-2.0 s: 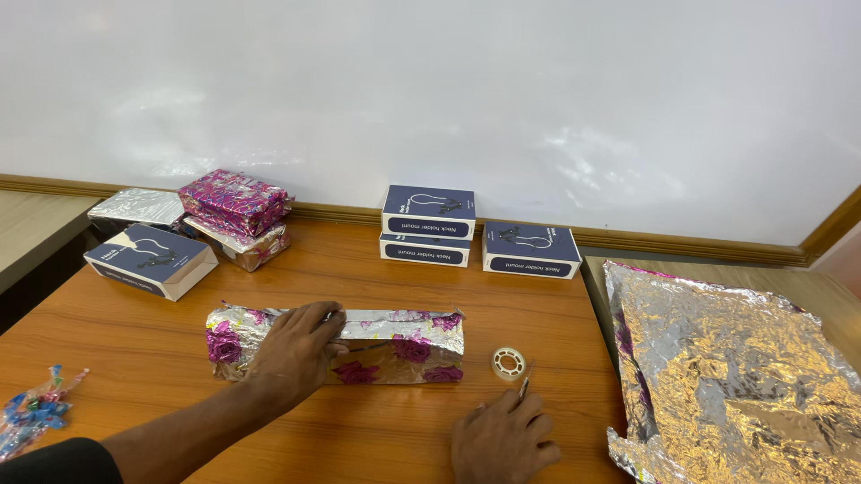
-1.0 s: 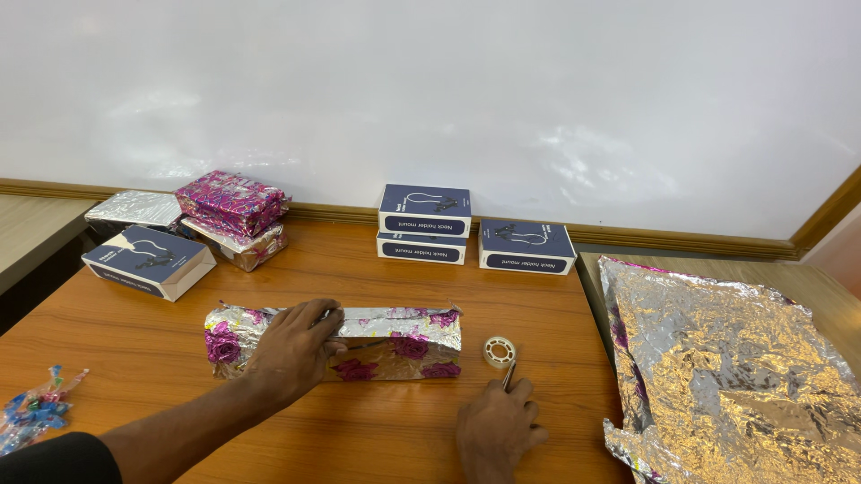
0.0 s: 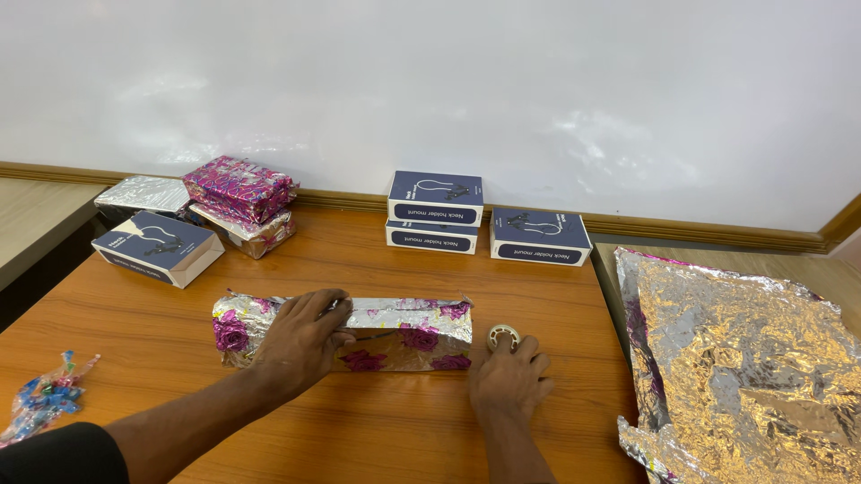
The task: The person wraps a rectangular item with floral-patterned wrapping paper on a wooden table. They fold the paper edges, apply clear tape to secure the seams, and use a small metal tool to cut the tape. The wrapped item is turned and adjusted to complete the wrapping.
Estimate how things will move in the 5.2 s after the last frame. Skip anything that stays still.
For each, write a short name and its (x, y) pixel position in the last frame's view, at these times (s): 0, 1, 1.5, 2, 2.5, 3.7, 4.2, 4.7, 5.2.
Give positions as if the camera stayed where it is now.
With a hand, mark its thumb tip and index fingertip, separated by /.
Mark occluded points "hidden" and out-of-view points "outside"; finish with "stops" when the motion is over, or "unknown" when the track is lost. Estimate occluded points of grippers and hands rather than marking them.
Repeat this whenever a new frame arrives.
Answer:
roll of clear tape: (503, 337) (427, 284) (391, 302) (381, 299) (371, 279) hidden hidden hidden hidden
left hand: (349, 337)/(350, 308) (362, 328)/(360, 301) (348, 336)/(358, 307) (347, 335)/(354, 308) (343, 335)/(355, 308) (344, 336)/(356, 310) (350, 335)/(355, 310) (350, 338)/(358, 312) (354, 336)/(378, 294)
right hand: (483, 360)/(505, 349) (418, 303)/(424, 292) (381, 309)/(402, 282) (377, 318)/(395, 286) (371, 298)/(378, 280) (358, 283)/(367, 279) (355, 295)/(369, 289) (353, 319)/(366, 314) (356, 345)/(374, 331)

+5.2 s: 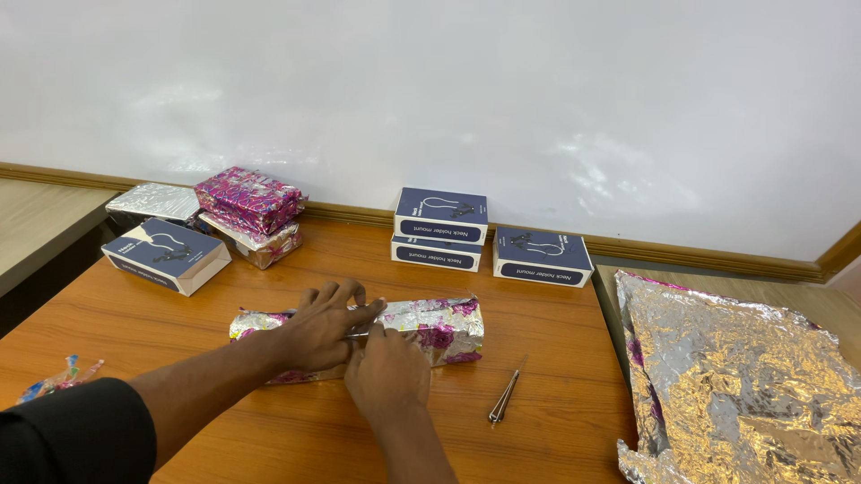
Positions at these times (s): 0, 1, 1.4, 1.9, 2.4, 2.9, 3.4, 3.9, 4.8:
metal nail clipper with small blade: (504, 395) (504, 395) (504, 395) (504, 395) (504, 395) (611, 388) (526, 392) (458, 448) (388, 336)
left hand: (356, 344)/(381, 303) (366, 338)/(381, 302) (358, 340)/(378, 315) (352, 346)/(370, 327) (370, 336)/(379, 326) stops
right hand: (358, 353)/(377, 340) (367, 369)/(380, 337) (358, 383)/(376, 336) (363, 373)/(375, 335) (484, 399)/(497, 389) (519, 404)/(537, 391) (470, 402)/(471, 385) (424, 406)/(423, 399) (389, 342)/(379, 329)

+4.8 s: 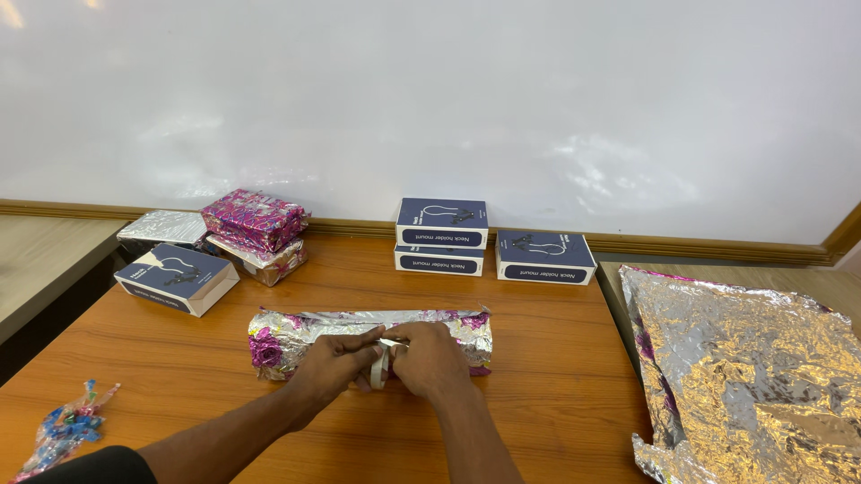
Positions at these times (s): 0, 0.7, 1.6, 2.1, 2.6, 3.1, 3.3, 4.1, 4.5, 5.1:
roll of clear tape: (379, 367) (379, 368) (378, 369) (377, 370) (373, 372) (373, 373) (375, 375) (365, 378) stops
metal nail clipper with small blade: (394, 344) (392, 343) (426, 406) (462, 393) (461, 390) (425, 418) (423, 410) (378, 406) (380, 426) (364, 422)
right hand: (396, 350)/(386, 338) (402, 349)/(388, 340) (397, 356)/(390, 355) (390, 352)/(385, 349) (386, 349)/(386, 347) (384, 352)/(379, 364) (390, 353)/(386, 365) (392, 355)/(386, 352) stops

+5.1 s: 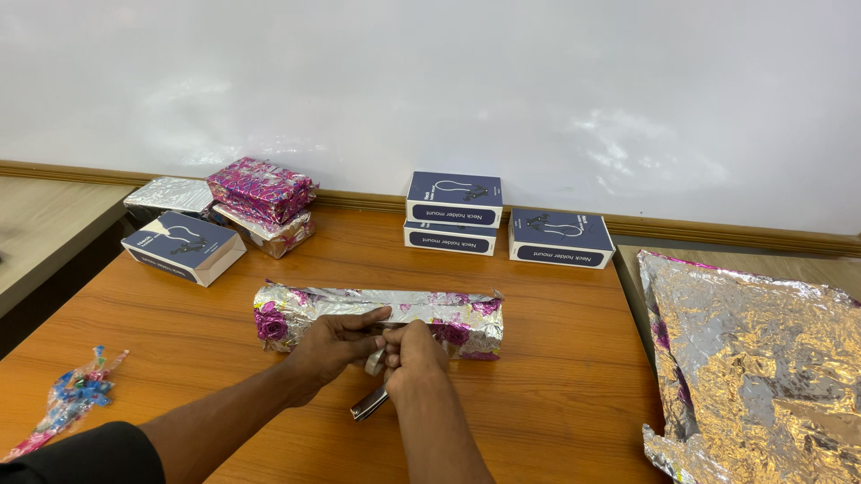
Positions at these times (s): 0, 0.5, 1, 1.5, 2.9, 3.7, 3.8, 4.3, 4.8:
roll of clear tape: (375, 359) (365, 368) (365, 372) (364, 371) (361, 371) (368, 339) (372, 334) (378, 324) (380, 336)
metal nail clipper with small blade: (370, 402) (368, 418) (400, 431) hidden hidden (450, 409) stops
left hand: (381, 342)/(389, 312) (377, 354)/(386, 309) (373, 365)/(388, 310) (365, 364)/(387, 310) (366, 364)/(387, 307) (360, 336)/(365, 308) (359, 328)/(364, 307) (364, 317)/(373, 305) (369, 312)/(370, 318)
right hand: (391, 334)/(394, 333) (382, 346)/(383, 343) (377, 344)/(392, 360) (373, 317)/(396, 318) (391, 322)/(403, 312) (391, 368)/(396, 354) (391, 349)/(394, 335) (369, 330)/(379, 326) (361, 338)/(377, 347)

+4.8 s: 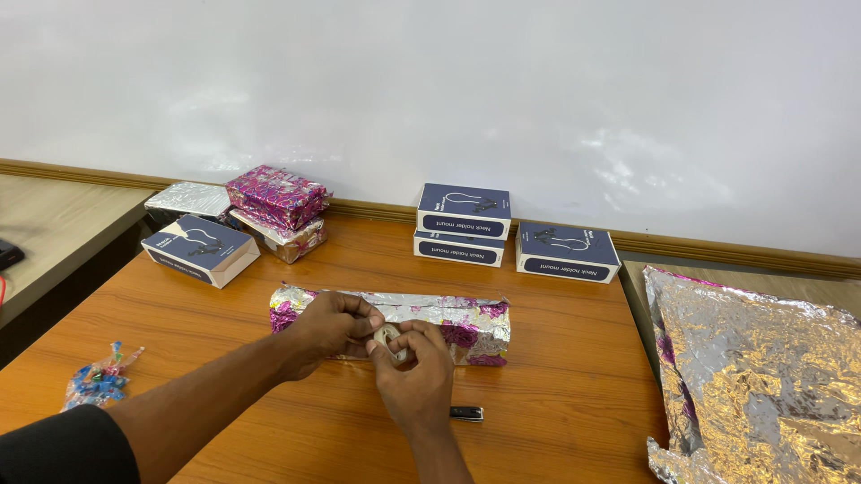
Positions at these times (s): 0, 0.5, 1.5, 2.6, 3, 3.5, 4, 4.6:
roll of clear tape: (390, 343) (389, 350) (371, 348) (370, 356) (367, 356) (364, 355) (370, 352) (373, 341)
left hand: (380, 319)/(380, 325) (377, 328)/(381, 319) (362, 332)/(371, 328) (381, 320)/(389, 317) (383, 320)/(395, 310) (378, 319)/(391, 310) (369, 334)/(383, 302) (365, 308)/(371, 299)
right hand: (372, 344)/(388, 353) (371, 350)/(387, 363) (362, 351)/(374, 369) (377, 330)/(367, 366) (379, 323)/(381, 348) (375, 320)/(368, 330) (377, 315)/(369, 328) (376, 308)/(376, 316)

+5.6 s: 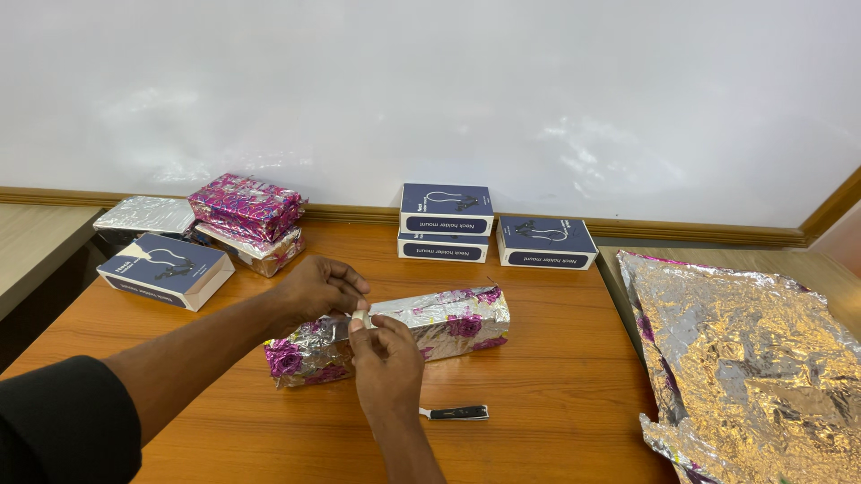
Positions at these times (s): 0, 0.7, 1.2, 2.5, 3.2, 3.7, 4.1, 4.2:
left hand: (358, 309)/(362, 296) (357, 304)/(355, 294) (355, 304)/(356, 294) (350, 305)/(356, 297) (353, 302)/(362, 303) (351, 303)/(351, 299) (332, 327)/(333, 313) (334, 334)/(332, 313)
right hand: (354, 322)/(352, 343) (346, 316)/(358, 342) (352, 305)/(348, 333) (363, 306)/(356, 333) stops

